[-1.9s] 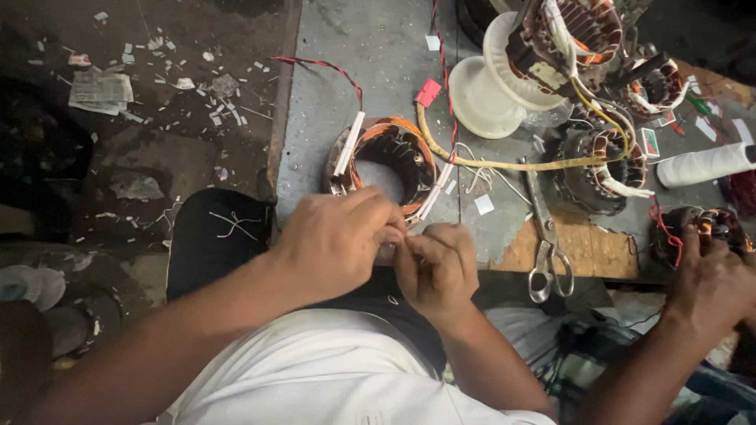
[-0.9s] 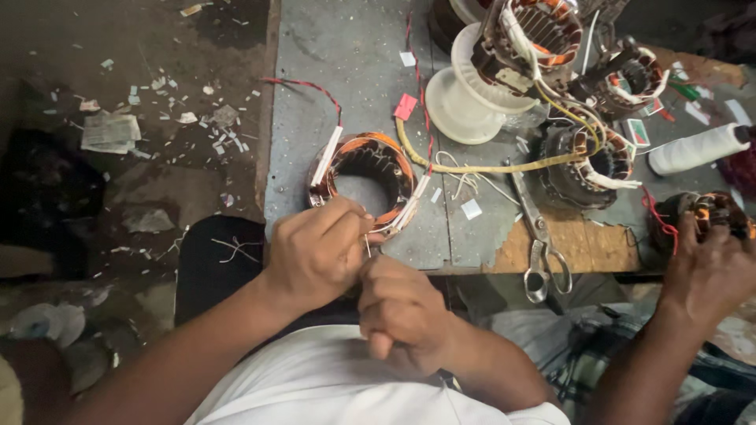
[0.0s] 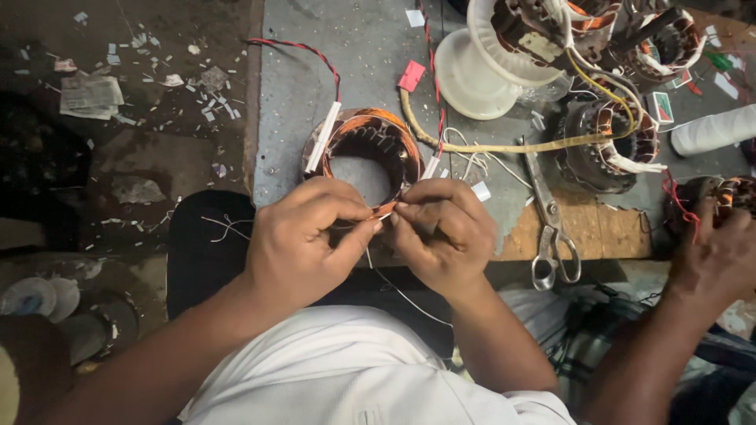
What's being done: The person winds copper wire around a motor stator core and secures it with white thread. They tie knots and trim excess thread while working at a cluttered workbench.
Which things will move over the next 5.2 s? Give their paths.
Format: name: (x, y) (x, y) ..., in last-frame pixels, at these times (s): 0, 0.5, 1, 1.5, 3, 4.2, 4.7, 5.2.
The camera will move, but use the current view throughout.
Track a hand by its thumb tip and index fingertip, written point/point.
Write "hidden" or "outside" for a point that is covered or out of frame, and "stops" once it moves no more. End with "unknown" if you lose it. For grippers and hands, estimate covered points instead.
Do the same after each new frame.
copper-wound motor stator with red-black leads: (364, 163) (370, 166) (378, 195) (377, 200) (380, 153) (385, 159) (385, 165) (369, 163)
length of white binding thread: (396, 289) (396, 289) (396, 289) (396, 289) hidden (408, 217) (449, 204) (421, 216)
left hand: (374, 220)/(360, 215) (374, 229)/(354, 194) (379, 261)/(359, 246) (375, 262)/(356, 251) (373, 217)/(381, 209) (385, 233)/(397, 208) (387, 230)/(381, 218) (373, 221)/(375, 199)
right hand: (396, 212)/(409, 209) (712, 213)/(728, 196) (474, 222)/(482, 208) (435, 246)/(424, 219) unknown

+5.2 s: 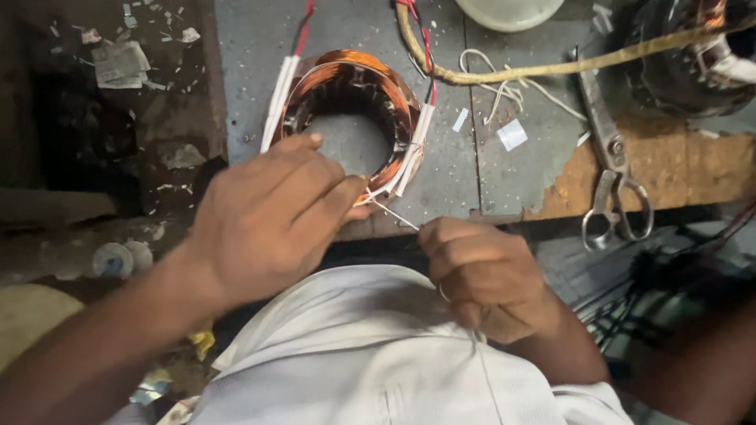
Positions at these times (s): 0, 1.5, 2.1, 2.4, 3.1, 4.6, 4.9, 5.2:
copper-wound motor stator with red-black leads: (348, 128) (389, 178) (367, 150) (356, 139) (349, 139) (355, 140) (353, 143) (346, 140)
length of white binding thread: (398, 217) (349, 332) (349, 332) (344, 337) (416, 277) (478, 256) (445, 265) (409, 272)
left hand: (359, 206)/(358, 178) (370, 252)/(348, 239) (369, 229)/(351, 199) (359, 214)/(335, 181) (358, 222)/(372, 207) (370, 218)/(378, 208) (374, 215)/(371, 209) (366, 227)/(374, 204)
right hand: (446, 320)/(444, 301) (479, 229)/(460, 206) (400, 241)/(399, 191) (397, 209)/(401, 185) outside (512, 330)/(510, 336) (482, 290)/(484, 277) (403, 290)/(425, 282)

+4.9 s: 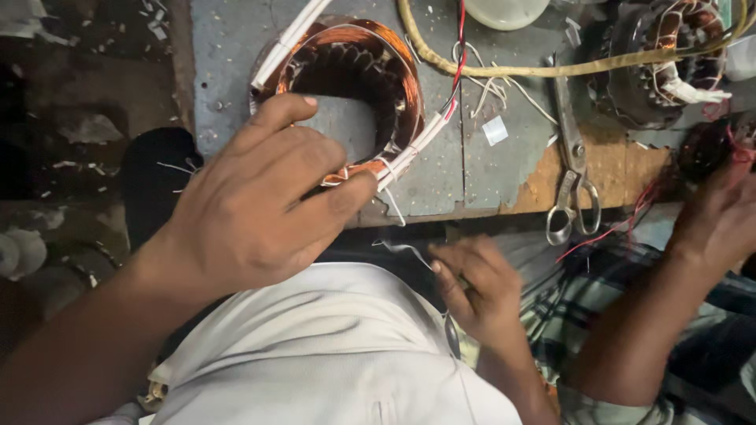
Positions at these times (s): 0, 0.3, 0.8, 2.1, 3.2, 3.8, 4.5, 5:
copper-wound motor stator with red-black leads: (343, 104) (336, 98) (338, 95) (366, 116) (371, 99) (410, 162) (403, 168) (373, 115)
length of white binding thread: (408, 248) (390, 249) (391, 209) (405, 209) (414, 279) stops
left hand: (358, 187)/(360, 179) (349, 199)/(367, 171) (345, 209)/(368, 171) (360, 210)/(373, 170) (353, 172)/(332, 126) (368, 226)/(337, 218) (373, 234)/(341, 219) (357, 200)/(333, 141)
right hand: (443, 272)/(445, 259) (386, 268)/(407, 260) (365, 220)/(382, 207) (468, 323)/(446, 291) outside (740, 154)/(755, 149) (437, 234)/(425, 207) (441, 210)/(434, 195)

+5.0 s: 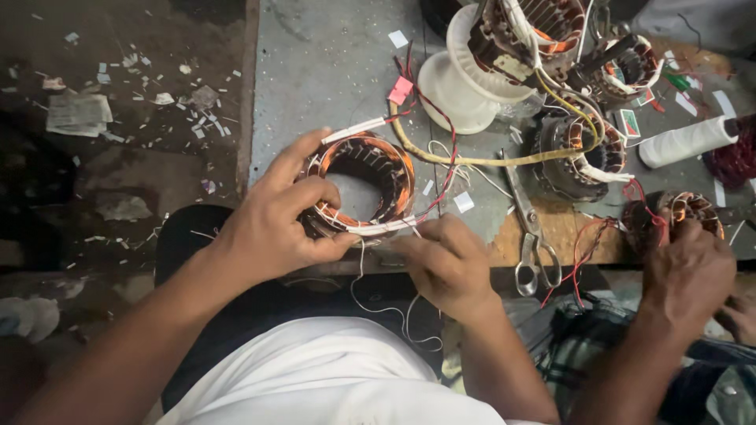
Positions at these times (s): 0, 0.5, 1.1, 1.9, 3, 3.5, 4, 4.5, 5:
copper-wound motor stator with red-black leads: (360, 185) (363, 188) (388, 219) (390, 202) (348, 182) stops
length of white binding thread: (396, 312) (403, 318) (396, 305) (396, 305) (387, 314) (407, 287) (380, 243) stops
left hand: (351, 242)/(335, 201) (352, 240)/(353, 210) (371, 258)/(351, 256) (367, 248)/(360, 231) (339, 248)/(358, 225) (336, 234)/(359, 220) (334, 239)/(358, 217) (371, 241)/(356, 228) (366, 249)/(357, 226)
right hand: (411, 252)/(403, 236) (420, 216)/(416, 201) (441, 244)/(442, 242) (407, 252)/(405, 229) (641, 221)/(654, 218) (439, 345)/(430, 351) (381, 269)/(388, 252) (417, 283)/(409, 305) (442, 295)/(423, 310)

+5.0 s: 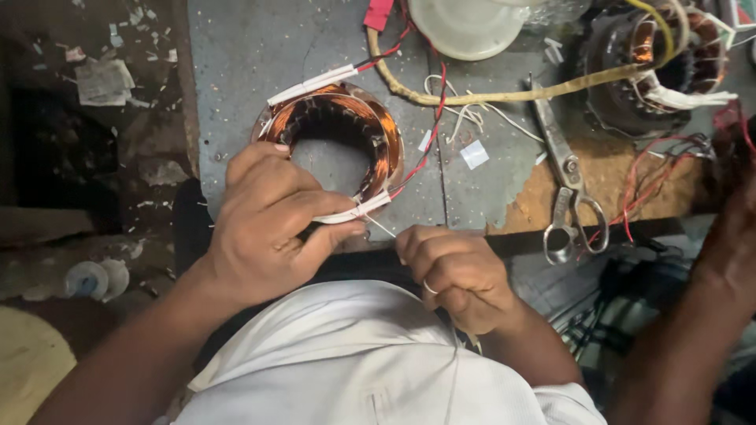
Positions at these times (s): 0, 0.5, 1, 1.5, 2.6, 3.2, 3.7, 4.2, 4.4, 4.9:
copper-wound motor stator with red-black leads: (328, 148) (341, 138) (349, 158) (402, 199) (359, 162) (347, 165) (346, 153) (344, 153) (356, 153) (360, 159)
length of white binding thread: (382, 227) (412, 239) (450, 287) (450, 287) (431, 240) (415, 237) (409, 273) (397, 243) (427, 243) (414, 242)
left hand: (359, 234)/(344, 207) (349, 212)/(335, 187) (363, 209)/(332, 180) (390, 254)/(365, 238) (383, 224)/(335, 195) (374, 221)/(330, 193) (364, 206)/(323, 181) (368, 206)/(327, 175) (376, 208)/(334, 177) (382, 208)/(336, 185)
right hand: (454, 299)/(437, 305) (577, 228)/(573, 220) outside outside (424, 242)/(431, 238) (393, 254)/(402, 247) (707, 228)/(717, 204) outside outside (443, 263)/(452, 250)

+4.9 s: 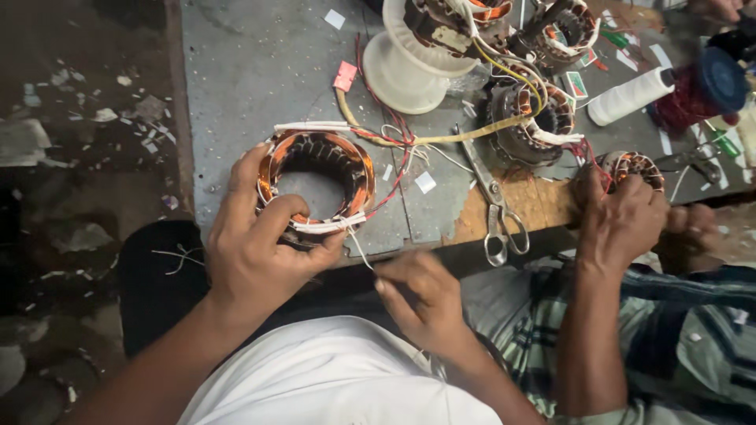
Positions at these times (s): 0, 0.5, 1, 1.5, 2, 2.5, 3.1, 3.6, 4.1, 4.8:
copper-wound motor stator with red-black leads: (315, 184) (312, 185) (307, 186) (315, 189) (314, 187) (310, 184) (315, 184) (339, 223) (335, 220) (322, 199)
length of white binding thread: (363, 254) (342, 250) (337, 261) (361, 298) (361, 298) (361, 298) (361, 298) (361, 298) (361, 298) (353, 254)
left hand: (335, 225)/(298, 205) (332, 240)/(292, 211) (319, 245)/(282, 212) (322, 242)/(313, 224) (320, 253)/(336, 236) (308, 238)/(287, 198) (325, 233)/(292, 199) (328, 274)/(314, 257) (320, 275)/(309, 262) (334, 251)/(296, 215)
right hand: (387, 273)/(393, 261) (383, 343)/(377, 327) (370, 346)/(369, 334) (364, 241)/(381, 223) (402, 232)/(409, 217) (661, 173)/(716, 145) (596, 184)/(609, 171) (593, 194)/(606, 184) (621, 199)/(629, 217) (605, 196)/(622, 210)

